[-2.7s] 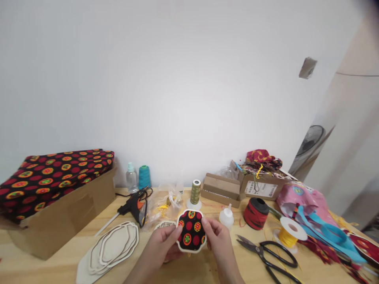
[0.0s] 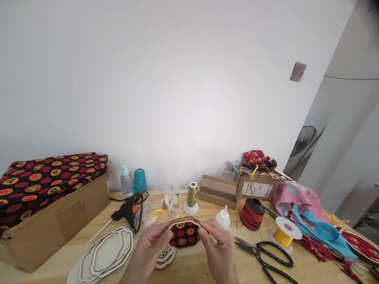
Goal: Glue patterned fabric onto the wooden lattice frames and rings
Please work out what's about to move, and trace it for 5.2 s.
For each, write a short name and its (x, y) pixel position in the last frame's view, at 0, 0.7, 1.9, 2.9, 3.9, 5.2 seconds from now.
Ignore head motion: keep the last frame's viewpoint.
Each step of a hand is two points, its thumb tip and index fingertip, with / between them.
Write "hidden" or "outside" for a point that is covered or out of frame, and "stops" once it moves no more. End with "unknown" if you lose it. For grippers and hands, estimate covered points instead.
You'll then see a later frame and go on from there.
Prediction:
wooden frame with black patterned fabric: (184, 234) (186, 237) (186, 253) (182, 224) (186, 220) (184, 218)
left hand: (175, 228)/(182, 219) (174, 231)/(181, 220) (181, 241)/(187, 236) (175, 224)/(183, 221) (182, 236)/(186, 226) (182, 237)/(186, 226)
right hand: (200, 228)/(193, 228) (199, 226)/(193, 226) (189, 241)/(185, 241) (195, 226)/(190, 231) (187, 236)/(192, 247) (196, 228)/(195, 248)

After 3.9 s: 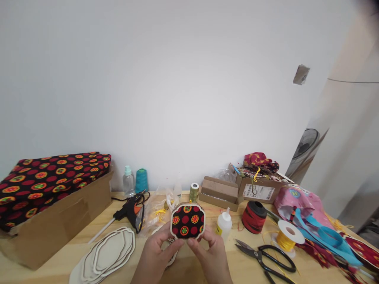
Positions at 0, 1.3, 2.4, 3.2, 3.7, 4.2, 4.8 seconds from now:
wooden frame with black patterned fabric: (188, 222) (186, 220) (194, 226) (190, 219) (188, 215) (192, 215) (186, 211)
right hand: (188, 238)/(194, 249) (198, 229)/(196, 250) (211, 241)/(204, 252) unknown

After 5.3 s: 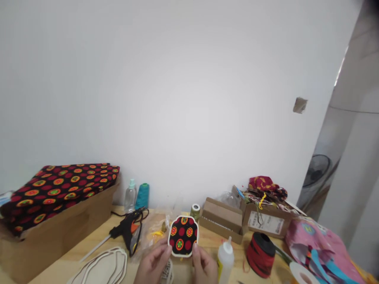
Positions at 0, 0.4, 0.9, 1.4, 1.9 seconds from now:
wooden frame with black patterned fabric: (183, 236) (175, 242) (175, 245) (184, 263) (176, 258)
left hand: (176, 247)/(179, 247) (165, 238)/(167, 234) (166, 239)/(165, 237) (179, 251)/(177, 245) (166, 236)/(172, 227)

